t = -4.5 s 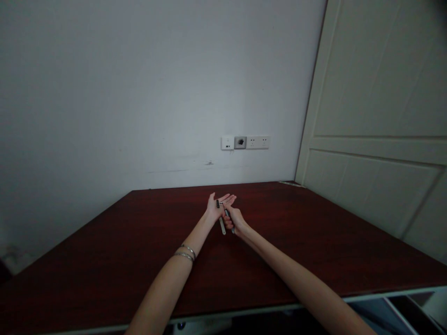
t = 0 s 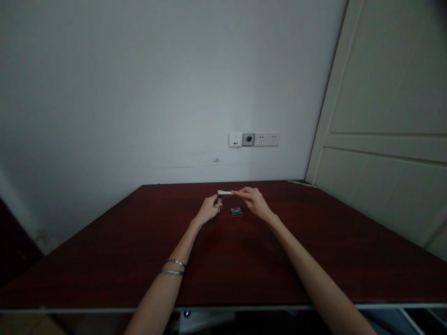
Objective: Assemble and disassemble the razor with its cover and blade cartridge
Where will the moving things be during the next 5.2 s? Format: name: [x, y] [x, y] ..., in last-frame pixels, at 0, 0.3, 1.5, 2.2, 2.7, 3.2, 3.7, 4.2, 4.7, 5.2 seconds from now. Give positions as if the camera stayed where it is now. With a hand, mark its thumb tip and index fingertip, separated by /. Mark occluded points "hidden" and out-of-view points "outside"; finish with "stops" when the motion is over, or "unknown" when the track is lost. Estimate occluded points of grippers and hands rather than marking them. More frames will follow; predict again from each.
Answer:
white toothbrush: [239, 194] [242, 190] [239, 192] [246, 190] [247, 190] [243, 191] [251, 190] [247, 192] [239, 194] [245, 188]
right hand: [245, 196]/[234, 191] [247, 194]/[237, 188] [245, 194]/[235, 189] [251, 194]/[239, 189] [253, 194]/[239, 189] [250, 194]/[237, 189] [253, 194]/[241, 187] [251, 197]/[240, 188] [248, 198]/[238, 190] [245, 192]/[241, 184]

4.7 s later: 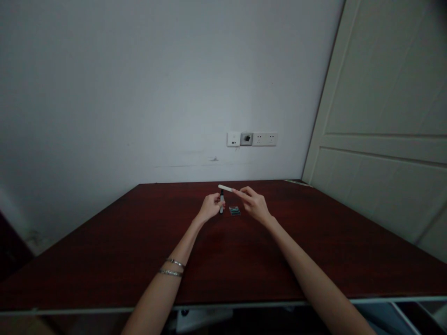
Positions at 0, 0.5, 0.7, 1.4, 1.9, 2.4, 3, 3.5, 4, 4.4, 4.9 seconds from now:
white toothbrush: [238, 193] [243, 186] [239, 194] [235, 202] [234, 200] [232, 206] [231, 209] [234, 199] [233, 213] [231, 212] [231, 207]
right hand: [247, 197]/[236, 188] [243, 191]/[239, 182] [240, 194]/[236, 187] [235, 203]/[232, 192] [233, 204]/[232, 194] [230, 204]/[227, 209] [229, 205]/[227, 210] [231, 202]/[229, 207] [231, 207]/[228, 213] stops

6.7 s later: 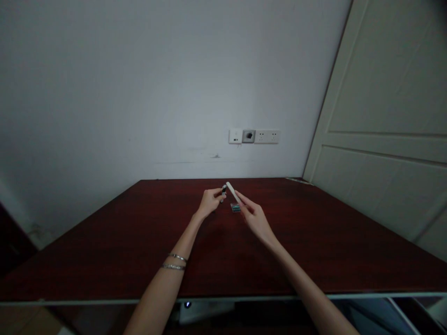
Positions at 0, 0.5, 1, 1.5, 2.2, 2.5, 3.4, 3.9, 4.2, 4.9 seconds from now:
white toothbrush: [238, 201] [236, 204] [235, 207] [236, 208] [239, 199] [237, 189] [241, 190] [241, 189] [234, 201] [242, 192]
right hand: [238, 206]/[234, 194] [238, 207]/[235, 194] [238, 208]/[234, 196] [238, 208]/[235, 196] [241, 203]/[235, 192] [239, 192]/[233, 183] [242, 194]/[236, 185] [240, 191]/[236, 183] [236, 198]/[231, 189] [241, 193]/[237, 189]

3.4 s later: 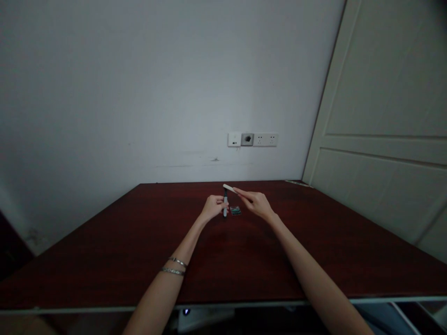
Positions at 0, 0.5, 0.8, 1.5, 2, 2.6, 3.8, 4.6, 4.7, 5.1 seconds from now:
white toothbrush: [240, 194] [241, 192] [233, 204] [242, 195] [237, 197] [232, 215] [233, 203] [228, 202] [236, 203] [233, 206]
right hand: [242, 198]/[235, 188] [240, 194]/[236, 186] [235, 202]/[230, 193] [241, 196]/[237, 192] [234, 199]/[233, 205] [230, 207]/[230, 213] [229, 202]/[230, 209] [228, 205]/[226, 209] [233, 204]/[231, 208] [234, 206]/[230, 210]

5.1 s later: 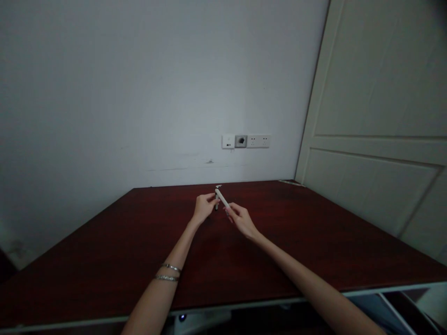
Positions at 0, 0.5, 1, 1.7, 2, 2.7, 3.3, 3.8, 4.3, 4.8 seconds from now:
white toothbrush: [228, 207] [237, 197] [230, 211] [236, 206] [235, 204] [237, 199] [237, 190] [242, 192] [241, 200] [239, 218]
right hand: [228, 207]/[225, 211] [237, 205]/[231, 193] [233, 214]/[226, 202] [234, 213]/[228, 199] [234, 213]/[228, 199] [236, 202]/[233, 191] [235, 195]/[232, 184] [242, 195]/[231, 186] [241, 201]/[235, 195] [240, 219]/[235, 218]

